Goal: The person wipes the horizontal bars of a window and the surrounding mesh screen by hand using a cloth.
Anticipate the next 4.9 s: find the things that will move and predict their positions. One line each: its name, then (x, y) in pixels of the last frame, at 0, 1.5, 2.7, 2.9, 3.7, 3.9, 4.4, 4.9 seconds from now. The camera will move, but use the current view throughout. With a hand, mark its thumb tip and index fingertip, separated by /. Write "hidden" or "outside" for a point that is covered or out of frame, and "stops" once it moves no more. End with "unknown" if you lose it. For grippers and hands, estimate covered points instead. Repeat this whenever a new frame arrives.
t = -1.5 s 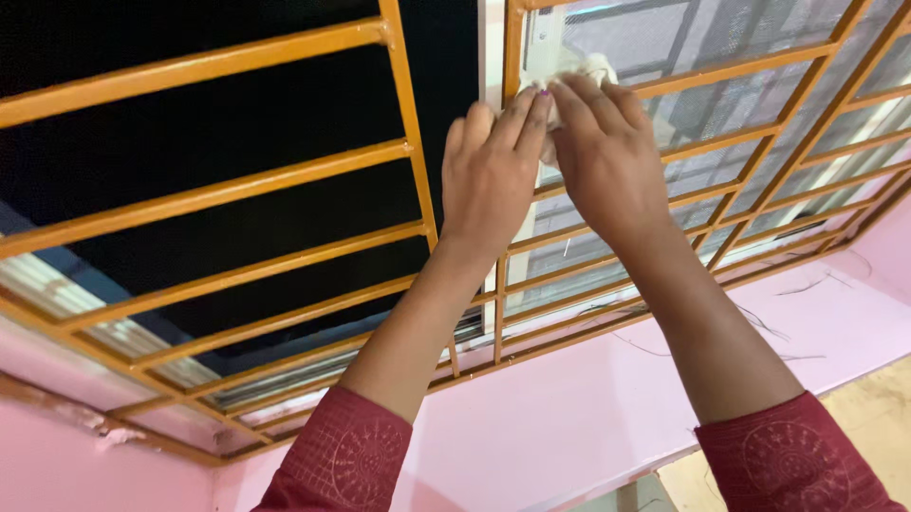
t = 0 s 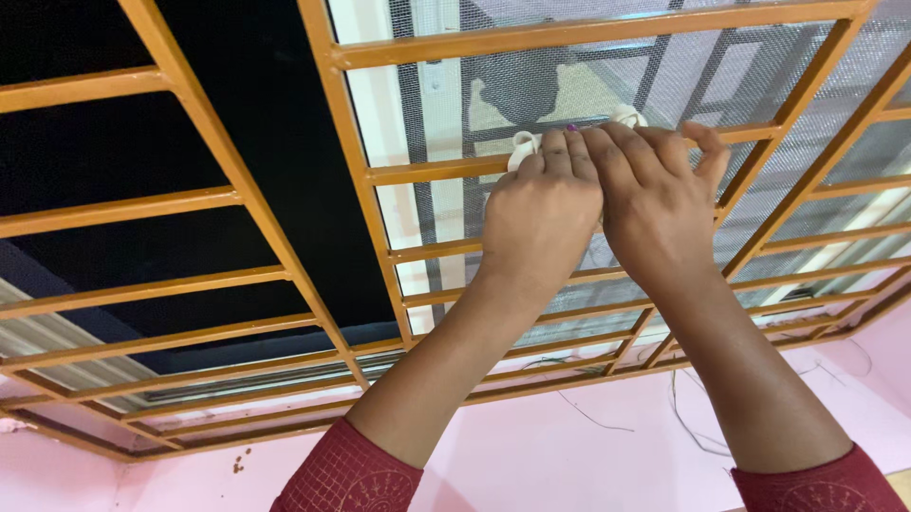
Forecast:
white cloth: (581, 145) (731, 123) (565, 152) (507, 163) (416, 203) (435, 194) (586, 178) (714, 160)
left hand: (567, 177)/(565, 139) (701, 136)/(710, 101) (528, 173)/(539, 127) (470, 182)/(480, 139) (391, 189)/(387, 147) (412, 191)/(407, 143) (555, 171)/(555, 127) (666, 157)/(682, 108)
right hand: (605, 163)/(591, 132) (745, 136)/(737, 106) (570, 168)/(570, 125) (519, 182)/(512, 133) (441, 184)/(405, 134) (463, 179)/(433, 139) (606, 160)/(583, 123) (745, 138)/(722, 104)

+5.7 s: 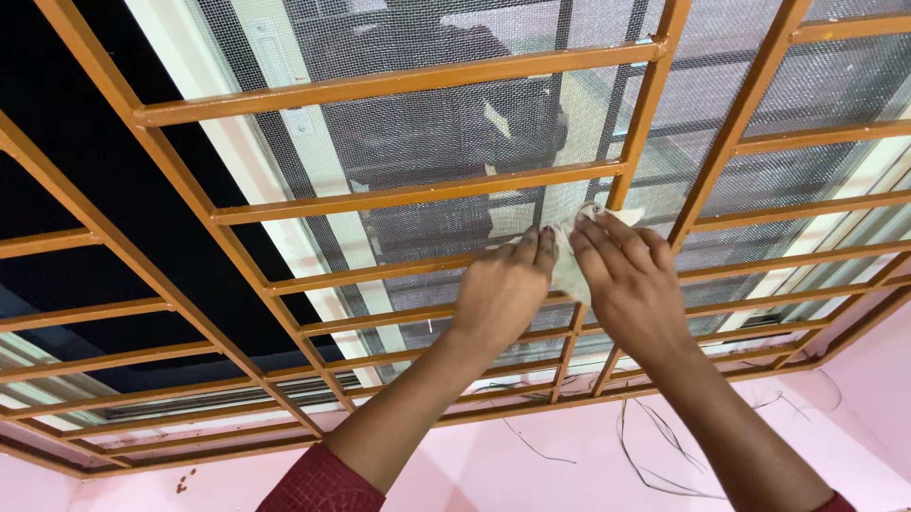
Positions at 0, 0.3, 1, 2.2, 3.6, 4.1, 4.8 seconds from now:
white cloth: (572, 253) (576, 259) (546, 270) (333, 292) (449, 292) (572, 275) (577, 247)
left hand: (534, 259)/(544, 231) (546, 269)/(557, 230) (515, 275)/(520, 241) (318, 305)/(322, 268) (429, 285)/(417, 249) (547, 268)/(545, 232) (550, 265)/(557, 224)
right hand: (597, 263)/(577, 232) (598, 268)/(577, 228) (554, 268)/(538, 235) (348, 299)/(335, 267) (461, 275)/(440, 245) (591, 258)/(568, 230) (589, 261)/(583, 225)

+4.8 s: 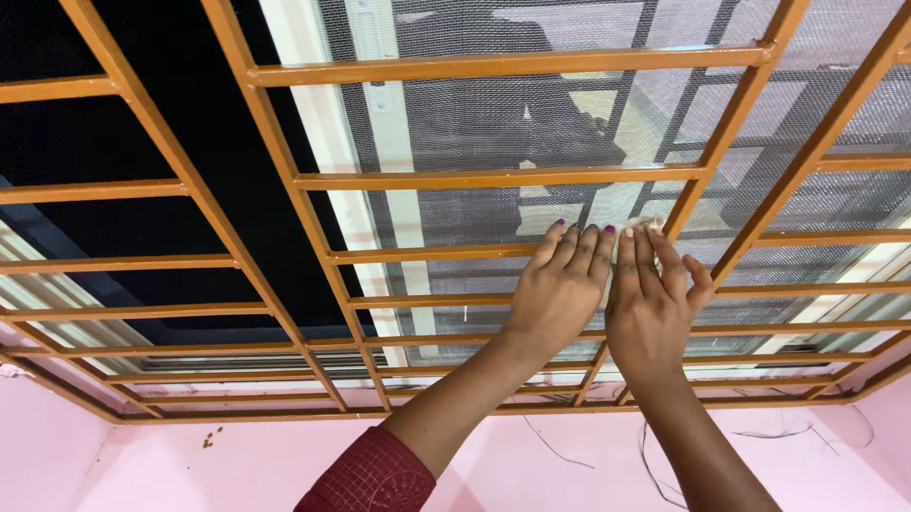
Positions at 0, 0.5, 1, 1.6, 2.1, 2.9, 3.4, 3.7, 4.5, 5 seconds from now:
white cloth: (621, 253) (532, 247) (398, 257) (384, 291) (378, 318) (395, 317) (441, 325) (479, 320) (594, 299) (585, 310)
left hand: (591, 268)/(603, 229) (485, 274)/(497, 237) (364, 277)/(374, 245) (361, 328)/(372, 298) (359, 324)/(367, 296) (382, 320)/(384, 293) (422, 317)/(425, 292) (462, 316)/(464, 291) (577, 313)/(580, 286) (563, 317)/(575, 283)
right hand: (630, 268)/(629, 232) (522, 277)/(519, 239) (400, 293)/(391, 248) (408, 321)/(391, 285) (383, 319)/(379, 288) (411, 320)/(396, 287) (450, 319)/(437, 284) (490, 316)/(477, 284) (611, 312)/(595, 282) (586, 318)/(590, 284)

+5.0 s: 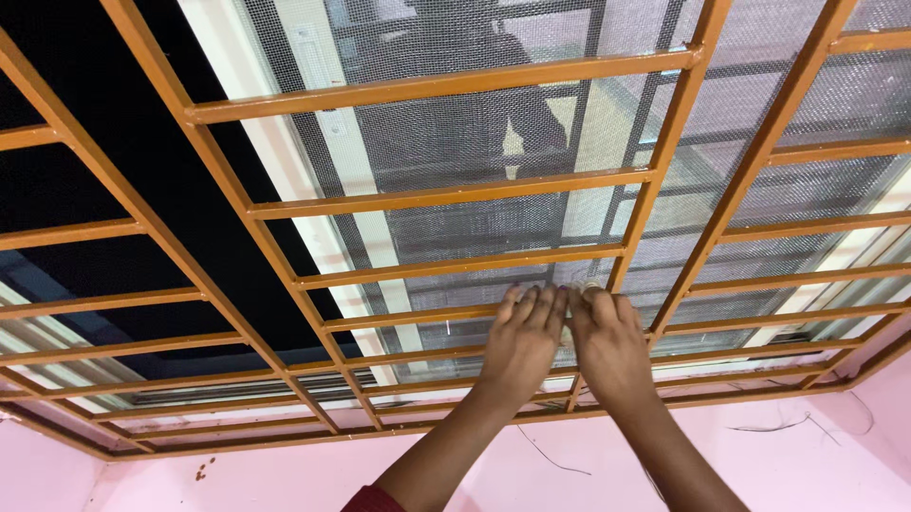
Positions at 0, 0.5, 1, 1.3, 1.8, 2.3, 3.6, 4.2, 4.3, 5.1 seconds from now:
white cloth: (569, 316) (471, 313) (383, 319) (371, 320) (374, 349) (398, 367) (422, 362) (497, 358) (510, 356) (583, 357)
left hand: (548, 325)/(558, 290) (456, 331)/(457, 300) (365, 341)/(368, 313) (356, 352)/(359, 323) (360, 395)/(371, 365) (383, 378)/(388, 349) (413, 370)/(411, 343) (487, 367)/(482, 334) (500, 365)/(495, 333) (571, 357)/(568, 327)
right hand: (571, 324)/(572, 290) (476, 330)/(470, 300) (393, 345)/(382, 319) (384, 356)/(370, 323) (390, 398)/(382, 364) (402, 380)/(403, 346) (435, 368)/(423, 344) (507, 358)/(495, 334) (519, 358)/(509, 334) (589, 355)/(580, 325)

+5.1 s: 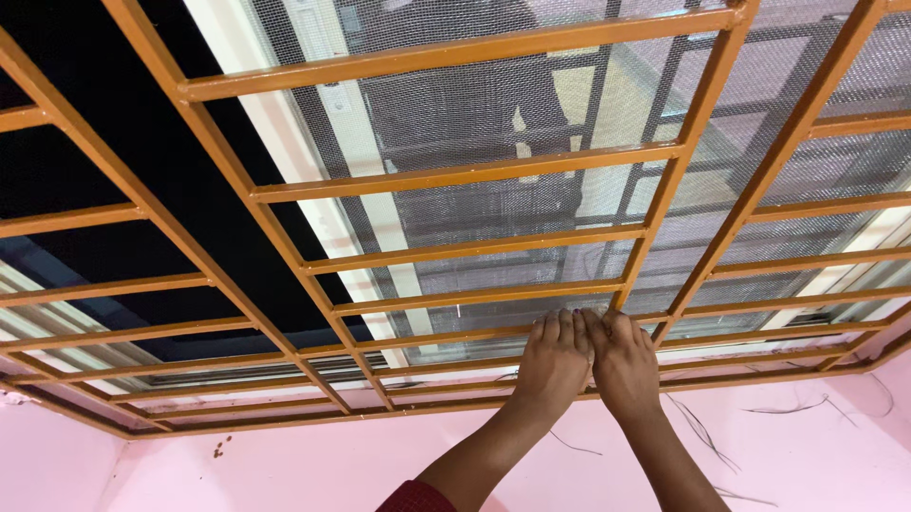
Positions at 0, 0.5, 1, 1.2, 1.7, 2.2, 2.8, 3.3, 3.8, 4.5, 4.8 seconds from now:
white cloth: (591, 341) (584, 332) (529, 338) (502, 342) (440, 347) (414, 341) (401, 348) (413, 376) (413, 373) (492, 371) (539, 364)
left hand: (578, 342)/(575, 311) (573, 345)/(573, 317) (513, 351)/(518, 324) (488, 352)/(493, 327) (425, 358)/(430, 333) (392, 365)/(399, 338) (389, 397)/(396, 370) (400, 390)/(402, 366) (399, 385)/(403, 363) (482, 378)/(479, 354) (526, 374)/(528, 354)
right hand: (597, 339)/(588, 309) (593, 342)/(585, 310) (533, 347)/(528, 320) (509, 348)/(504, 321) (451, 356)/(444, 329) (421, 360)/(412, 330) (426, 389)/(412, 359) (428, 389)/(419, 362) (426, 383)/(416, 359) (503, 378)/(491, 353) (553, 377)/(541, 349)

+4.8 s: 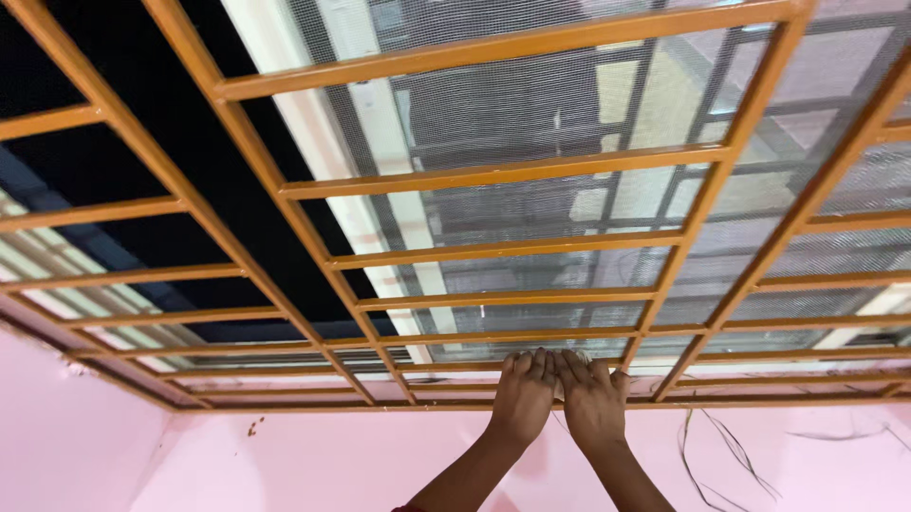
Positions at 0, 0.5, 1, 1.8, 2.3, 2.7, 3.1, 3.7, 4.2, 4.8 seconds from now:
white cloth: (558, 370) (594, 369) (586, 369) (461, 370) (448, 371) (449, 364) (441, 366) (501, 362) (554, 359) (588, 356)
left hand: (544, 379)/(548, 360) (580, 376)/(587, 354) (560, 379)/(571, 356) (438, 387)/(447, 361) (421, 388)/(429, 362) (423, 387)/(429, 361) (431, 386)/(431, 360) (474, 380)/(473, 355) (545, 379)/(545, 352) (585, 385)/(586, 362)
right hand: (572, 384)/(561, 355) (609, 385)/(602, 351) (590, 383)/(584, 351) (468, 388)/(462, 357) (448, 389)/(442, 358) (450, 390)/(443, 359) (453, 387)/(444, 359) (495, 382)/(484, 355) (570, 381)/(558, 351) (609, 388)/(601, 361)

